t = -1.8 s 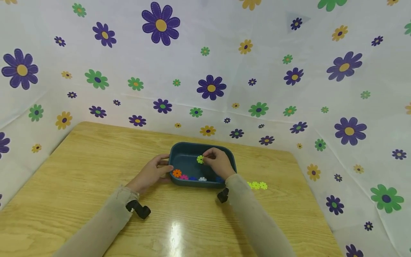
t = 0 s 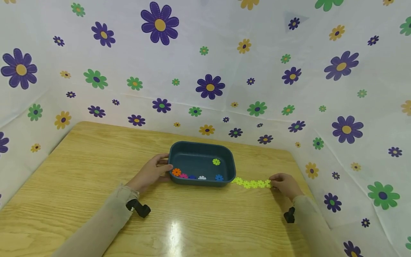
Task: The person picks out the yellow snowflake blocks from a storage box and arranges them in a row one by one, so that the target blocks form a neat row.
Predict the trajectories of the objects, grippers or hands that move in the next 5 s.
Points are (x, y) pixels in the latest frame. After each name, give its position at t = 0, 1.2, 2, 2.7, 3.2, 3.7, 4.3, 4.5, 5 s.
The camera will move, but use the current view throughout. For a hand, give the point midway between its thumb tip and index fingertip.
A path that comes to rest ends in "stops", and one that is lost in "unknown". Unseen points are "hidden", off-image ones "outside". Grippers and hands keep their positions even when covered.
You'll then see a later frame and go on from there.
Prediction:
yellow snowflake block: (216, 162) (216, 162) (216, 162) (208, 165) (204, 166) (202, 169) (200, 170) (200, 169) (209, 163)
right hand: (269, 180) (247, 157) (216, 154) (209, 162) (205, 166) (204, 166) (202, 165) (202, 165) (211, 159)

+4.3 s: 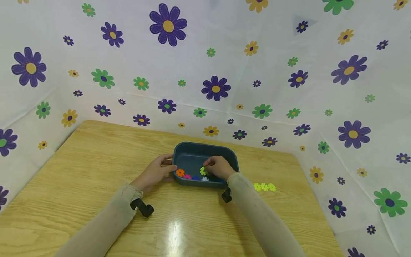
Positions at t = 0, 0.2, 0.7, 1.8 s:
yellow snowflake block: (204, 171) (203, 170) (213, 165) (280, 186)
right hand: (206, 167) (206, 166) (215, 160) (280, 183)

